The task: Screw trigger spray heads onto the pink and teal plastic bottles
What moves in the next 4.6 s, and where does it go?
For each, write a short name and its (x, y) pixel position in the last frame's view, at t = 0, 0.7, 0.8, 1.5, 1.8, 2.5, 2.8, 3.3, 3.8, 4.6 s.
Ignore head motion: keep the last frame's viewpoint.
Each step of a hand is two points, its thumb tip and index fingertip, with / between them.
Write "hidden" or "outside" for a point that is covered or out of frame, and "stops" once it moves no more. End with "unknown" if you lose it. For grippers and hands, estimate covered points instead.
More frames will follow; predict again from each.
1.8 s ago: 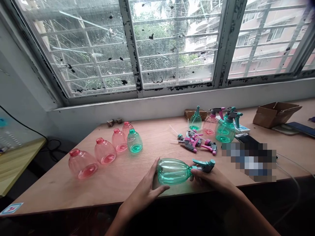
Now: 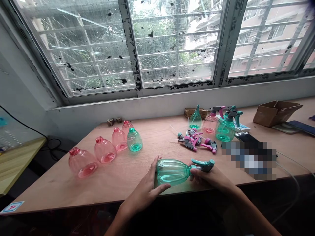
left hand: (168, 183)/(159, 156) (167, 179)/(159, 156) (167, 180)/(158, 156) (169, 189)/(158, 155) (171, 194)/(160, 156) unknown
right hand: (189, 169)/(193, 179) (190, 171)/(189, 168) (190, 172)/(189, 169) (192, 167)/(190, 171) (191, 168)/(190, 172) (191, 169)/(191, 174) (191, 168)/(190, 172) (191, 167)/(193, 177) (191, 168)/(192, 176) (191, 169)/(198, 179)

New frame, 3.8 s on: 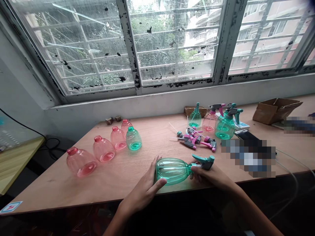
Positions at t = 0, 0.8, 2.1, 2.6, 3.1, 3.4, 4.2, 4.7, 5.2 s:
left hand: (165, 177)/(159, 155) (167, 180)/(160, 155) (166, 180)/(161, 157) (170, 191)/(161, 156) (168, 187)/(160, 156) (166, 180)/(160, 156) (169, 184)/(159, 155) (167, 182)/(158, 155) (170, 190)/(160, 155)
right hand: (191, 166)/(191, 174) (190, 167)/(198, 178) (192, 165)/(193, 168) (192, 165)/(193, 167) (192, 164)/(193, 168) (192, 166)/(193, 170) (191, 173)/(191, 173) (192, 171)/(190, 171) (191, 169)/(189, 170)

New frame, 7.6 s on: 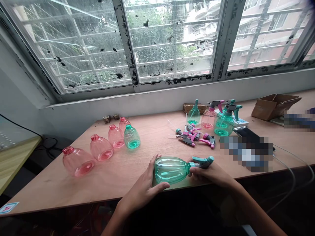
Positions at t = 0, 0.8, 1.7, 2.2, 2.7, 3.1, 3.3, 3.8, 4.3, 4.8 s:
teal and grey trigger spray head: (203, 162) (203, 162) (204, 162) (204, 161) (204, 161) (204, 161) (202, 164) (205, 161) (202, 155) (203, 158)
right hand: (189, 169)/(189, 166) (189, 169)/(188, 167) (190, 168)/(189, 166) (190, 169)/(190, 166) (190, 167)/(188, 168) (190, 168)/(190, 166) (189, 171)/(188, 167) (193, 163)/(192, 168) (190, 156)/(201, 167) (192, 174)/(185, 162)

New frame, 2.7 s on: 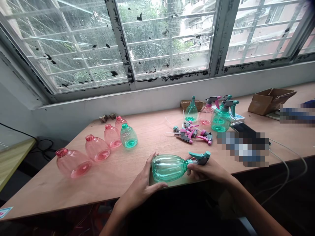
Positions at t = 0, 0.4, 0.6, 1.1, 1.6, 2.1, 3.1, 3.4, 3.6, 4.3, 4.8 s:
teal plastic bottle: (169, 168) (169, 167) (168, 169) (170, 171) (172, 171) (171, 172) (203, 117) (201, 121) stops
teal and grey trigger spray head: (201, 158) (201, 158) (199, 162) (201, 158) (199, 153) (200, 155) (208, 97) (202, 102) (198, 104) (205, 103) (205, 103)
left hand: (166, 183)/(156, 152) (167, 186)/(156, 152) (163, 178)/(154, 152) (168, 190)/(158, 160) (169, 187)/(161, 164) (170, 192)/(157, 164) (171, 186)/(161, 157) (171, 186)/(163, 157) (171, 185)/(163, 158) (170, 184)/(165, 159) (144, 157)/(136, 143)
right hand: (187, 165)/(185, 165) (186, 166)/(187, 164) (186, 169)/(185, 165) (189, 160)/(189, 165) (186, 154)/(198, 164) (189, 172)/(182, 160) (200, 105)/(211, 101) (197, 109)/(206, 106) (195, 111)/(202, 108) (198, 112)/(210, 101) (192, 142)/(197, 130)

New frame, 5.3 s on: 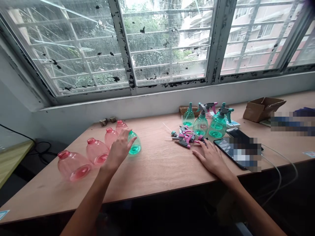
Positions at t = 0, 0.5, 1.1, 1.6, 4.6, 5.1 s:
teal plastic bottle: (134, 144) (147, 161) (150, 162) (150, 162) (146, 161) (146, 161)
teal and grey trigger spray head: (177, 135) (177, 135) (170, 131) (168, 123) (156, 146) (156, 146)
left hand: (136, 135)/(134, 130) (151, 169)/(138, 150) (153, 173)/(143, 152) (153, 174)/(143, 152) unknown
right hand: (195, 150)/(198, 142) (189, 148)/(188, 139) (167, 132)/(168, 128) (165, 126)/(165, 121) unknown

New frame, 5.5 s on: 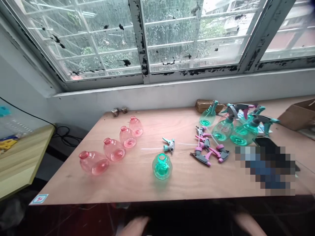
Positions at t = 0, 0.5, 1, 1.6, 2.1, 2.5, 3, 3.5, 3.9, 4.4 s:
teal plastic bottle: (162, 167) (162, 167) (155, 159) (149, 159) (146, 166) (139, 170) (143, 178) (141, 181) (147, 181) (162, 180)
teal and grey trigger spray head: (170, 146) (170, 146) (168, 149) (168, 156) (214, 164) (213, 167) (209, 169) (211, 171) (206, 173) (191, 182)

